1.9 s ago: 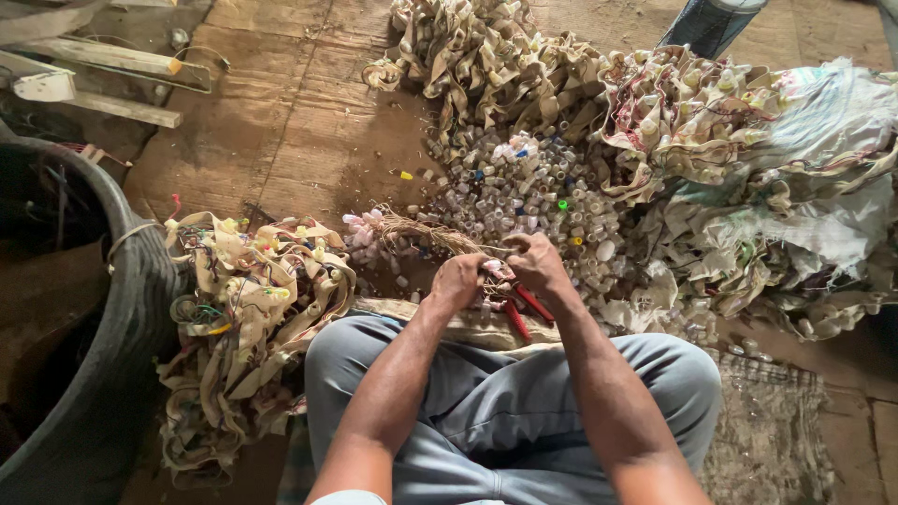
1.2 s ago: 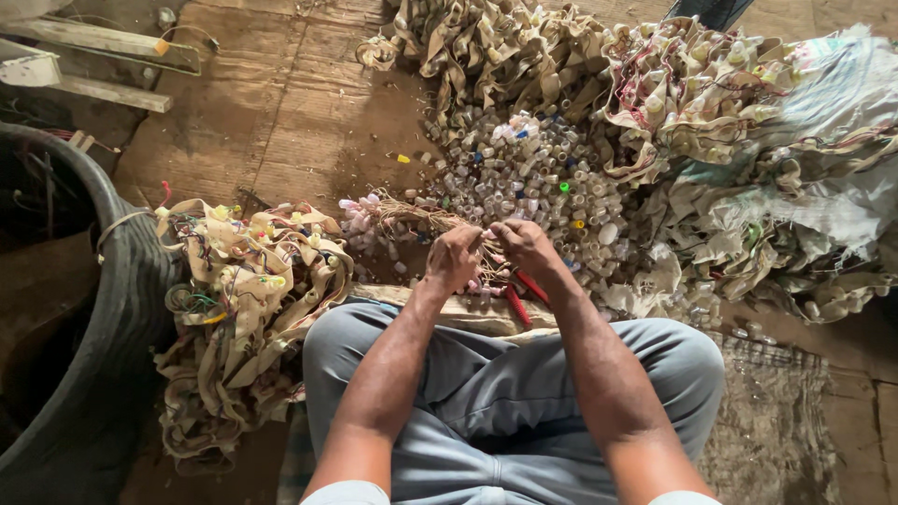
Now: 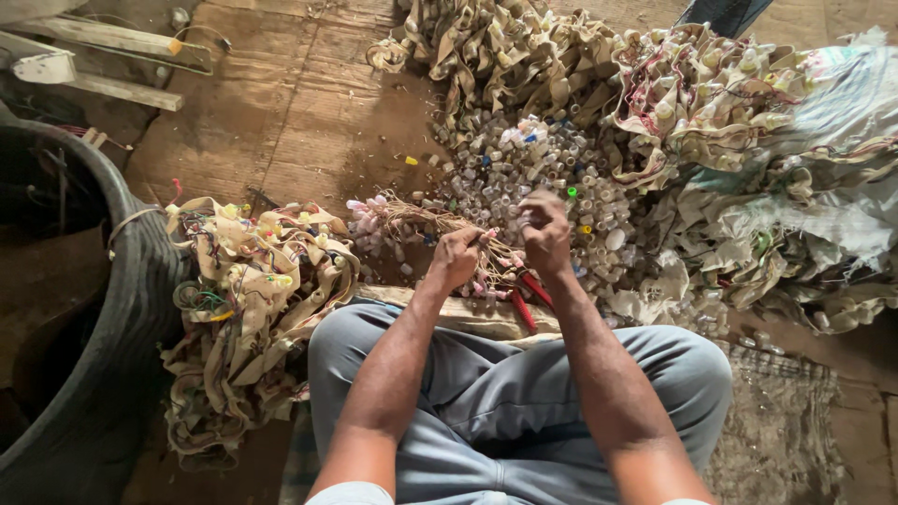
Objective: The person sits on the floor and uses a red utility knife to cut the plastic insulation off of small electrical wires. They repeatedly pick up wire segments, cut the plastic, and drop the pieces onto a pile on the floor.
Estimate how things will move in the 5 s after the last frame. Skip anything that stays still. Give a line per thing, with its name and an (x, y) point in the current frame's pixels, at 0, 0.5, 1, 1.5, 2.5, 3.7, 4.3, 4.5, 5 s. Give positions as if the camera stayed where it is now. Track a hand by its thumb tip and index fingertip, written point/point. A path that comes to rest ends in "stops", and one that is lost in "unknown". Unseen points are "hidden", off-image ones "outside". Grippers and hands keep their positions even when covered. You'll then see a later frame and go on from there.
red-handled cutters: (515, 286) (515, 286) (515, 286) (524, 274) (503, 254) (511, 262) (503, 268) stops
left hand: (480, 240)/(489, 233) (485, 239)/(486, 233) (480, 231)/(484, 232) (470, 222)/(478, 226) (445, 206)/(454, 213) (454, 229)/(457, 238) (450, 228)/(454, 227) stops
right hand: (528, 218)/(520, 209) (504, 226)/(498, 231) (517, 243)/(515, 242) (527, 292)/(537, 301) (518, 284)/(504, 274) (531, 296)/(510, 276) (516, 291)/(507, 284) (522, 301)/(501, 281) (502, 282)/(500, 272)

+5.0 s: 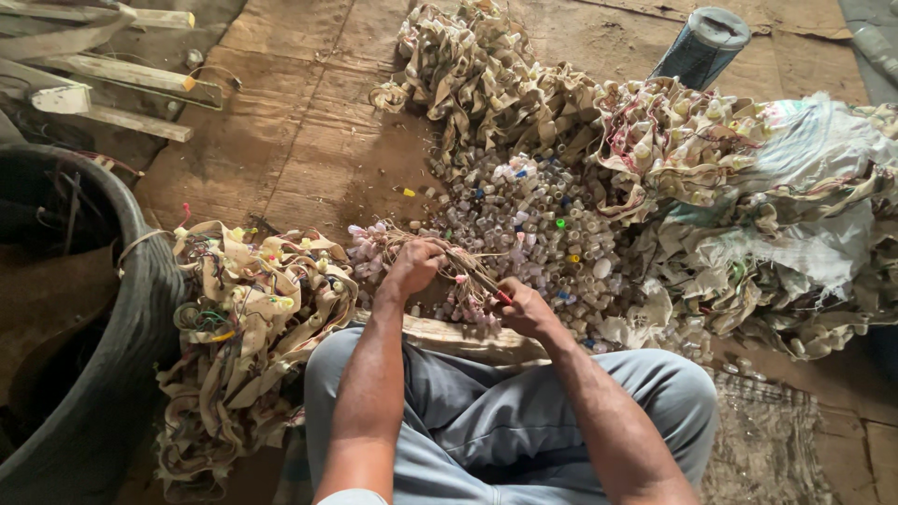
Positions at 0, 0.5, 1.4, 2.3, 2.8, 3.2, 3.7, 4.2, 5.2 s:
red-handled cutters: (492, 289) (527, 279) (542, 266) (558, 293) (558, 293) (558, 293) (558, 293) (558, 293) (507, 281)
left hand: (446, 258)/(448, 254) (454, 261)/(456, 264) (504, 310)/(510, 302) (497, 283)/(501, 273) (484, 284)/(491, 270) (480, 278)/(490, 269) (488, 279)/(489, 271) (489, 270)/(494, 266) (450, 245)/(457, 247)
right hand: (497, 306)/(495, 297) (519, 285)/(512, 286) (533, 275)/(537, 283) (497, 271)/(499, 280) (501, 267)/(498, 269) (507, 269)/(502, 265) (504, 264)/(500, 269) (514, 258)/(513, 267) (512, 299)/(505, 294)

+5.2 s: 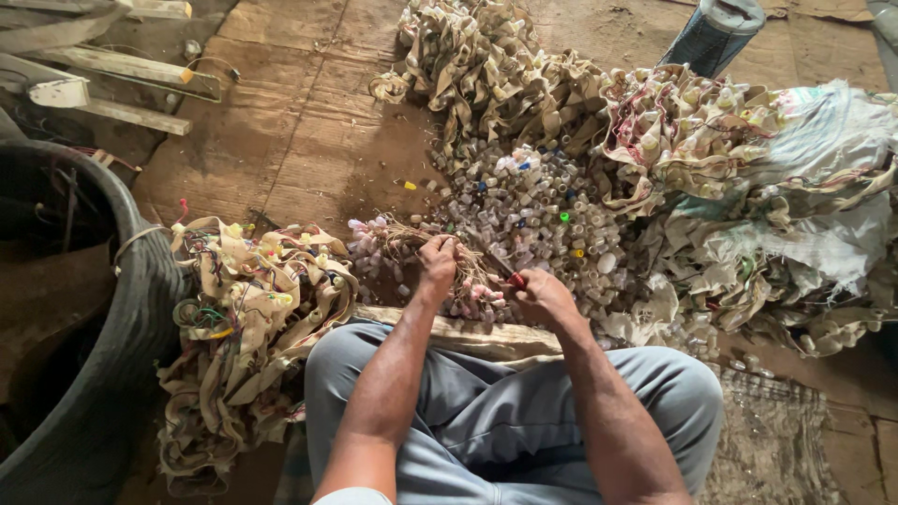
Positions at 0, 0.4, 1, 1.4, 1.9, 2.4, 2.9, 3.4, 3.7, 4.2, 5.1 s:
red-handled cutters: (511, 275) (505, 279) (504, 275) (493, 274) (501, 272) (500, 273) (483, 273) (490, 274) (502, 275) (492, 279) (488, 281)
left hand: (452, 238)/(459, 241) (453, 240)/(460, 244) (452, 240)/(456, 241) (454, 234)/(460, 238) (459, 238)/(462, 233) (455, 247)/(457, 249) (453, 233)/(454, 233) (451, 234)/(456, 238) (452, 245)/(449, 259) (449, 253)/(448, 261) (446, 243)/(453, 250)
right hand: (515, 293)/(508, 288) (511, 296)/(513, 290) (511, 286)/(519, 277) (496, 291)/(495, 298) (510, 284)/(515, 281) (514, 284)/(520, 284) (483, 298)/(488, 306) (502, 290)/(500, 289) (514, 284)/(514, 278) (509, 295)/(504, 284) (486, 295)/(500, 300)

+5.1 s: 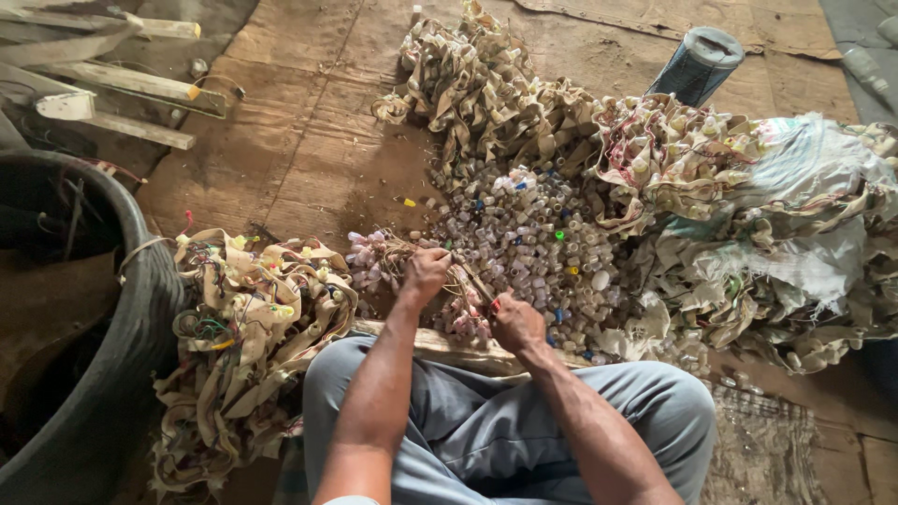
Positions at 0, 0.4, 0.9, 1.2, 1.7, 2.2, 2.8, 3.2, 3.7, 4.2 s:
red-handled cutters: (485, 295) (511, 272) (532, 272) (520, 283) (536, 293) (555, 305) stops
left hand: (443, 257)/(450, 264) (449, 249)/(454, 252) (478, 273)/(471, 273) (475, 290)/(469, 285) (478, 283)/(475, 282) (471, 287)/(464, 277) (485, 290)/(489, 278) (480, 291)/(486, 278) (476, 280)/(484, 277) (485, 281)/(488, 279)
right hand: (483, 308)/(496, 314) (505, 287)/(510, 306) (529, 293)/(529, 302) (517, 309)/(524, 311) (510, 282)/(518, 269) (502, 275)/(501, 273) (501, 270)/(495, 287) (502, 271)/(495, 279) stops

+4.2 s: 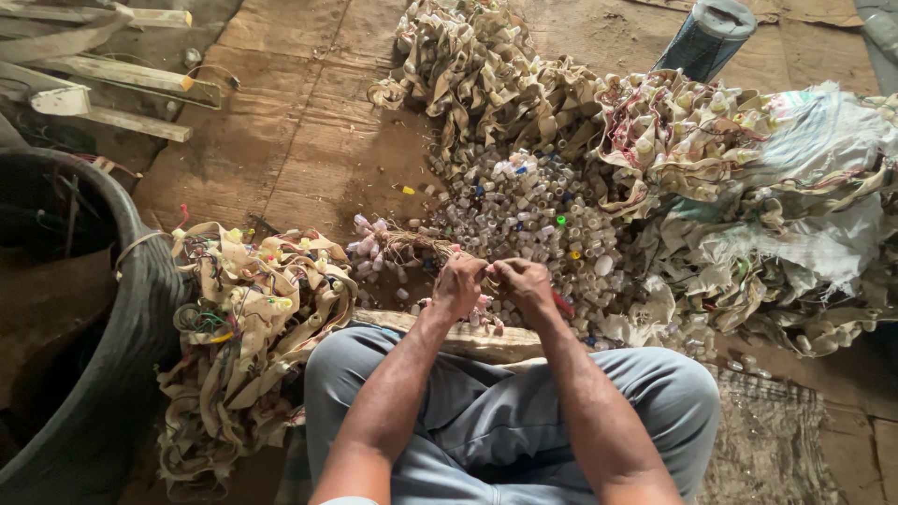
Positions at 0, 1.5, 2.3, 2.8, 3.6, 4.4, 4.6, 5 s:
red-handled cutters: (554, 296) (554, 296) (512, 244) (495, 277) (487, 279) (522, 265) (542, 251) (530, 274)
left hand: (484, 270)/(487, 268) (470, 249)/(472, 253) (462, 233)/(465, 237) (449, 229)/(448, 231) (458, 237)/(457, 236) (465, 244)/(464, 258) (482, 261)/(475, 265) (479, 255)/(478, 248)
right hand: (502, 263)/(497, 264) (546, 280)/(551, 274) (511, 282)/(512, 274) (510, 303)/(504, 290) (494, 300)/(495, 281) (517, 281)/(519, 282) (542, 279)/(540, 277) (534, 296)/(531, 299)

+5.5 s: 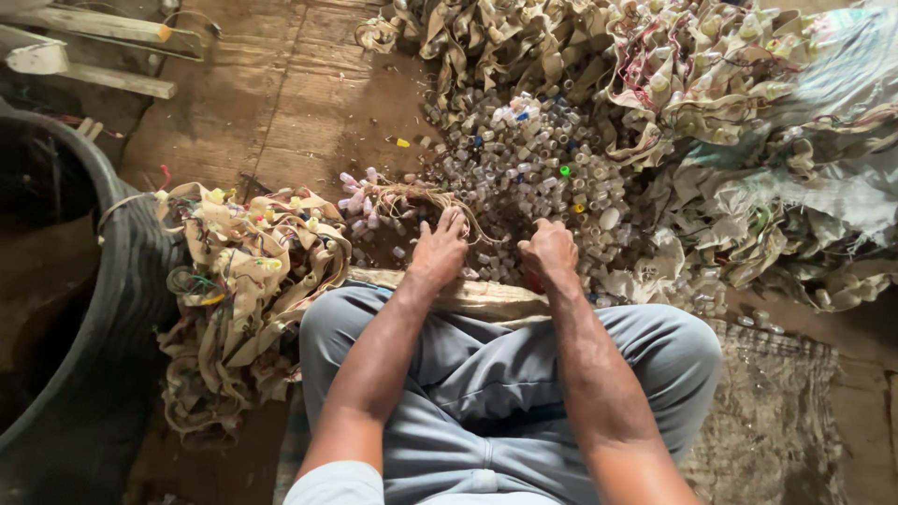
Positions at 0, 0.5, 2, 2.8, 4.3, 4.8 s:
bundle of thin wires with small pinkish bulbs: (425, 201) (418, 209) (406, 209) (420, 205) stops
left hand: (453, 256)/(458, 251) (433, 195)/(432, 198) (457, 212)/(460, 181) (474, 228)/(476, 229) (482, 238)/(485, 220) (476, 218)/(475, 216)
right hand: (524, 242)/(538, 227) (479, 269)/(474, 258) (495, 223)/(490, 214) (498, 209)/(491, 216) (505, 213)/(499, 219) (528, 259)/(549, 236)

